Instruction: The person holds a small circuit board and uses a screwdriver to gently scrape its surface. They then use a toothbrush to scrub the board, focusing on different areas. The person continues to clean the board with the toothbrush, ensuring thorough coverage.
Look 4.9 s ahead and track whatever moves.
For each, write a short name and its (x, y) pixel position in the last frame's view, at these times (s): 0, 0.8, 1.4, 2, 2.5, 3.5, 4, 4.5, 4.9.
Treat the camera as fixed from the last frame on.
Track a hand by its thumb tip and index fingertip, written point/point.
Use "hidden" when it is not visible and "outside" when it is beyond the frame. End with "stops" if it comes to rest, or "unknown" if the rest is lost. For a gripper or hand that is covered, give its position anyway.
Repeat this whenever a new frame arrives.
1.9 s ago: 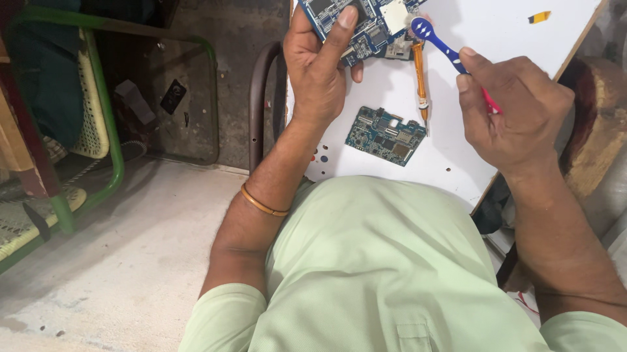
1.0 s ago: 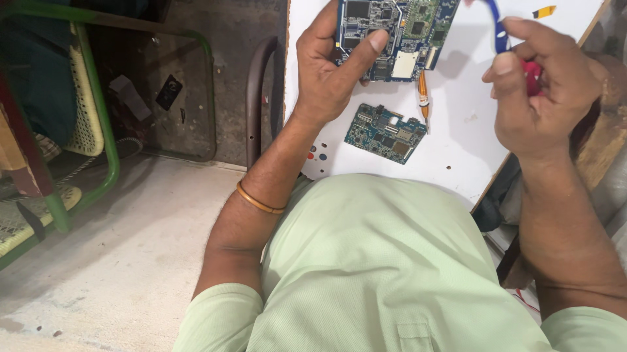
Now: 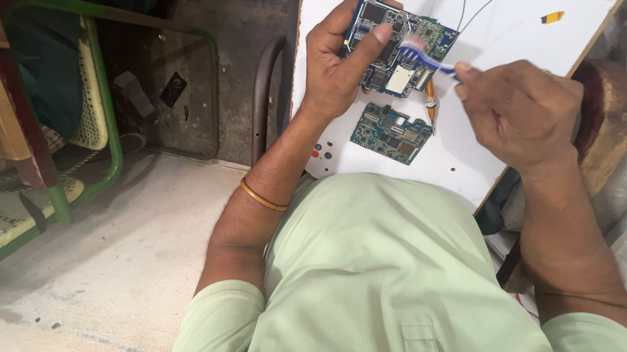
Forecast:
blue L-shaped circuit board: (397, 47) (400, 60) (400, 61) (408, 56) (414, 20) (410, 17) (415, 18) (414, 18) (407, 23)
blue and pink toothbrush: (453, 71) (479, 77) (484, 85) (428, 89) (565, 33) (531, 29) (529, 33) (494, 50) (453, 58)
left hand: (378, 29)/(392, 18) (371, 23)/(391, 47) (371, 28)/(382, 62) (371, 22)/(383, 57) (355, 17)/(383, 5) (360, 28)/(378, 17) (361, 27)/outside (350, 28)/outside (347, 20)/(381, 7)
right hand: (471, 88)/(472, 88) (486, 89)/(486, 68) (488, 96)/(488, 73) (437, 94)/(436, 81) (552, 60)/(564, 38) (526, 55)/(517, 36) (516, 56)/(518, 38) (489, 64)/(499, 35) (461, 77)/(455, 57)

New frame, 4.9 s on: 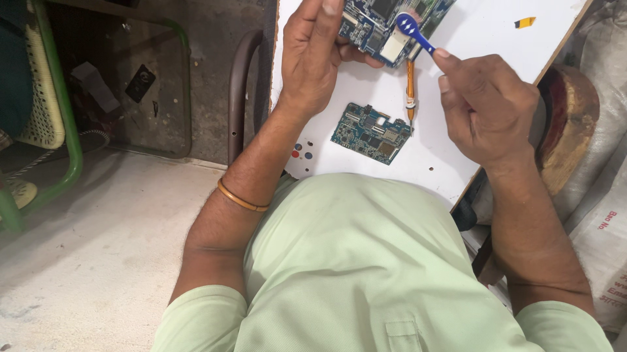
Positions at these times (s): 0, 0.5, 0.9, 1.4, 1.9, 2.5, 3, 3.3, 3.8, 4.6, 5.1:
blue L-shaped circuit board: (392, 18) (392, 21) (389, 19) (385, 22) (388, 21) (393, 29) (387, 20) (390, 25) (378, 6) (432, 32) (434, 47)
blue and pink toothbrush: (437, 56) (430, 60) (475, 51) (441, 70) (468, 64) (467, 55) (440, 79) (468, 51) (438, 85) (501, 31) (504, 34)
left hand: (332, 11)/(365, 0) (375, 34)/outside (358, 23)/outside (356, 25)/outside (356, 26)/outside (365, 32)/outside (360, 28)/outside (363, 30)/outside (341, 11)/outside (398, 78)/(399, 30) (399, 94)/(397, 64)
right hand: (444, 75)/(439, 54) (437, 78)/(432, 59) (476, 64)/(484, 35) (438, 84)/(434, 62) (469, 77)/(470, 61) (473, 67)/(480, 46) (450, 84)/(448, 66) (467, 64)/(471, 41) (445, 92)/(448, 76) (459, 74)/(477, 55) (481, 55)/(481, 67)

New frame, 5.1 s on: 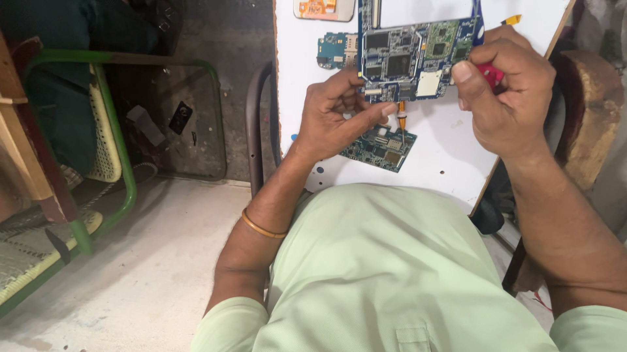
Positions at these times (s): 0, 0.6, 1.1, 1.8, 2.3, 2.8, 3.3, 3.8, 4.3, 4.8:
blue and pink toothbrush: (480, 41) (471, 49) (471, 50) (472, 49) (480, 44) (473, 52) (477, 43) (477, 49) (483, 40) (511, 34)
left hand: (388, 106)/(383, 80) (385, 101)/(375, 91) (384, 100)/(375, 87) (387, 104)/(383, 90) (367, 84)/(377, 69) (363, 84)/(371, 76) (364, 85)/(369, 79) (365, 84)/(369, 81) (368, 84)/(369, 86) (375, 95)/(376, 95)
right hand: (460, 64)/(464, 73) (450, 71)/(458, 79) (447, 77)/(457, 83) (452, 76)/(459, 84) (466, 66)/(469, 82) (476, 65)/(464, 88) (444, 75)/(464, 79) (467, 71)/(462, 79) (444, 81)/(465, 70) (460, 61)/(478, 50)

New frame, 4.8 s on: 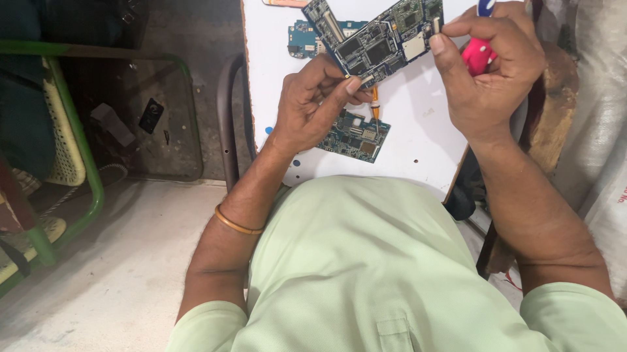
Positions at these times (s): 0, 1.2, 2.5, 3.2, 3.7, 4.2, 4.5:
blue L-shaped circuit board: (390, 44) (397, 31) (393, 35) (387, 38) (390, 40) (393, 42) (393, 50)
blue and pink toothbrush: (484, 15) (463, 18) (456, 24) (447, 32) (450, 29) (452, 33) (450, 36)
left hand: (352, 82)/(353, 82) (341, 73)/(351, 45) (345, 74)/(347, 59) (338, 71)/(341, 68) (345, 75)/(347, 80) (345, 75)/(350, 82) (344, 71)/(340, 49)
right hand: (436, 45)/(452, 33) (444, 36)/(446, 54) (436, 54)/(444, 66) (425, 57)/(435, 68) (434, 53)/(437, 67) (435, 54)/(439, 70) (434, 63)/(442, 77)

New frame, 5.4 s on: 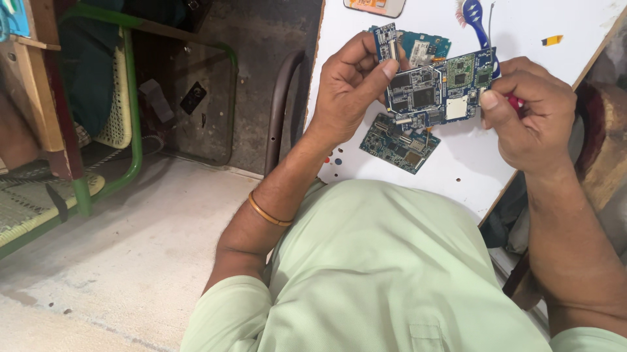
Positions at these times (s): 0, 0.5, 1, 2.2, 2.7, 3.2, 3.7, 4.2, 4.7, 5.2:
blue L-shaped circuit board: (439, 91) (440, 90) (432, 84) (435, 84) (436, 82) (425, 81) (427, 81) (423, 81) (425, 82) (462, 55)
blue and pink toothbrush: (494, 65) (497, 59) (489, 66) (491, 64) (491, 60) (480, 63) (484, 63) (476, 68) (479, 70) (530, 77)
left hand: (391, 66)/(398, 60) (390, 67)/(398, 55) (396, 61)/(386, 33) (372, 62)/(382, 32) (374, 68)/(377, 31) (365, 63)/(368, 30) (368, 63)/(369, 31) (364, 63)/(367, 30) (370, 62)/(371, 29) (395, 90)/(387, 39)
right hand: (484, 91)/(487, 101) (486, 88)/(491, 99) (474, 95)/(485, 98) (489, 86)/(484, 99) (492, 81)/(484, 94) (483, 86)/(474, 100) (473, 91)/(475, 98) (477, 86)/(469, 105) (457, 93)/(468, 98) (505, 63)/(505, 88)

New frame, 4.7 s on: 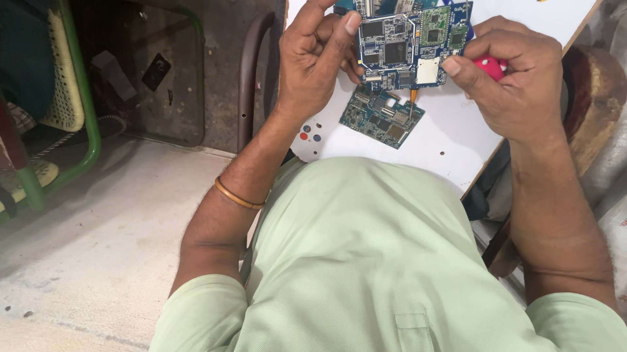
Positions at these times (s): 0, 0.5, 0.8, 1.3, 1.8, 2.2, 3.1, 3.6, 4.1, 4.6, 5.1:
blue L-shaped circuit board: (411, 49) (452, 17) (443, 20) (432, 26) (435, 25) (434, 27) (419, 56) (409, 52) (415, 49) (408, 53) (419, 44)
blue and pink toothbrush: (470, 34) (525, 40) (519, 44) (497, 26) (502, 35) (500, 40) (459, 42) (469, 30) (478, 19) (473, 21) (490, 8)
left hand: (350, 27)/outside (379, 59)/outside (381, 65)/(383, 25) (378, 58)/(378, 44) (378, 59)/(376, 42) (379, 60)/(377, 43) (376, 22)/outside (364, 14)/outside (360, 19)/outside (362, 21)/outside (387, 67)/(387, 18)
right hand: (446, 61)/(458, 66) (499, 25)/(497, 54) (486, 33)/(491, 56) (478, 41)/(477, 65) (493, 43)/(478, 63) (473, 49)/(478, 73) (445, 73)/(465, 81) (479, 54)/(462, 70) (482, 48)/(465, 64) (463, 57)/(459, 61) (481, 43)/(474, 51)

